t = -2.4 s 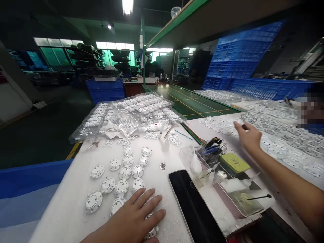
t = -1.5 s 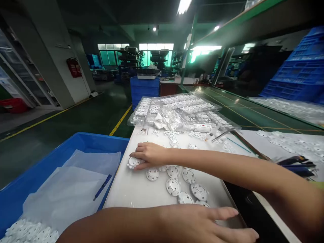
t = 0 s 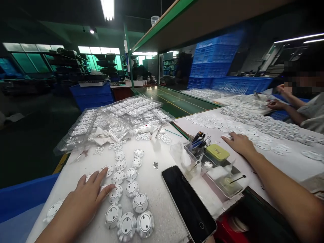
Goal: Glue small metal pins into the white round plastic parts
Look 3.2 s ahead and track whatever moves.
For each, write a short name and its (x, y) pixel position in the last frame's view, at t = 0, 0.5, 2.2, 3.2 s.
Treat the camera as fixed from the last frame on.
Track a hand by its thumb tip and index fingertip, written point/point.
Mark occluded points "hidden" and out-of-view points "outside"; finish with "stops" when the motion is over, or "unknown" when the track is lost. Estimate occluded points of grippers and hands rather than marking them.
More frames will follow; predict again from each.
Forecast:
white round plastic part: hidden (237, 118) (158, 197) (158, 197)
right hand: (223, 138)/(229, 135) (231, 122)/(238, 118) (242, 138)/(248, 140) (243, 142)/(246, 132)

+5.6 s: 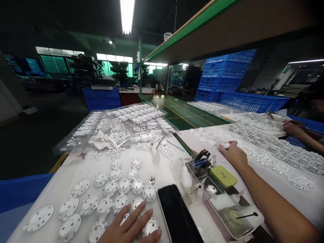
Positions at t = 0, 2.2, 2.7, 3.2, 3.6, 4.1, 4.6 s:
white round plastic part: hidden (68, 165) (72, 175) (77, 171) (81, 173) (85, 173) (79, 173)
left hand: outside/(162, 230) (76, 165)/(77, 160) (78, 177)/(83, 170) (76, 165)/(77, 167) (84, 168)/(84, 168) (87, 168)/(92, 167) (87, 174)/(87, 167)
right hand: (220, 145)/(228, 145) (97, 158)/(104, 149) unknown

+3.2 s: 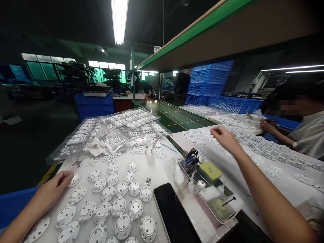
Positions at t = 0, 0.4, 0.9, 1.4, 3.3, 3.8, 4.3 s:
white round plastic part: (74, 179) (78, 181) (84, 179) stops
left hand: (72, 173)/(73, 175) (81, 175)/(81, 176) (85, 174)/(89, 173) (85, 180)/(85, 174) outside/(41, 235) outside outside
right hand: (211, 131)/(212, 131) (190, 141)/(195, 138) unknown

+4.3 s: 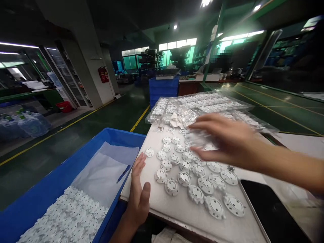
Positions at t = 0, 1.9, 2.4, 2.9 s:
white round plastic part: hidden hidden outside (188, 115)

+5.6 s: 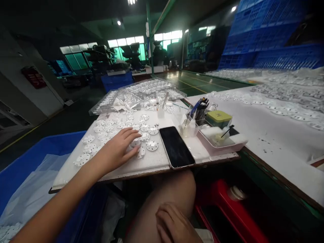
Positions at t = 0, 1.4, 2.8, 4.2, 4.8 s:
metal tweezers: (165, 101) (165, 101) (163, 104) (216, 97) (209, 139)
white round plastic part: (152, 145) (157, 146) stops
left hand: (138, 147)/(140, 137) (158, 153)/(164, 143) (161, 155)/(163, 144) (159, 154)/(163, 146) (159, 154)/(166, 145)
right hand: (159, 222)/(152, 216) (189, 138)/(183, 131) (159, 101)/(162, 102) (218, 76)/(231, 79) (206, 132)/(210, 138)

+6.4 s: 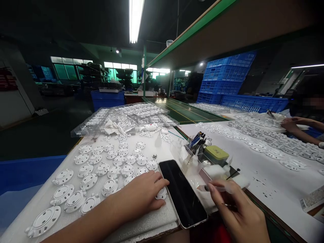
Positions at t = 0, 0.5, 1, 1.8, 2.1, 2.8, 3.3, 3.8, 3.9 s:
black smartphone: (183, 193) (183, 193) (183, 193) (179, 189) (180, 188) (184, 201) stops
metal tweezers: (213, 188) (244, 185) hidden hidden hidden hidden hidden hidden hidden
left hand: (162, 201)/(170, 184) (162, 199)/(169, 186) (162, 198)/(168, 185) (158, 197)/(165, 185) (160, 196)/(164, 186) (165, 173)/(168, 165) (166, 176)/(170, 164) stops
right hand: (214, 185)/(213, 182) (245, 179)/(238, 179) (209, 208)/(214, 218) (186, 200)/(199, 238) (186, 199)/(202, 231) (199, 216)/(199, 239) (199, 221)/(192, 232) (199, 219)/(189, 226) (199, 221)/(190, 227)

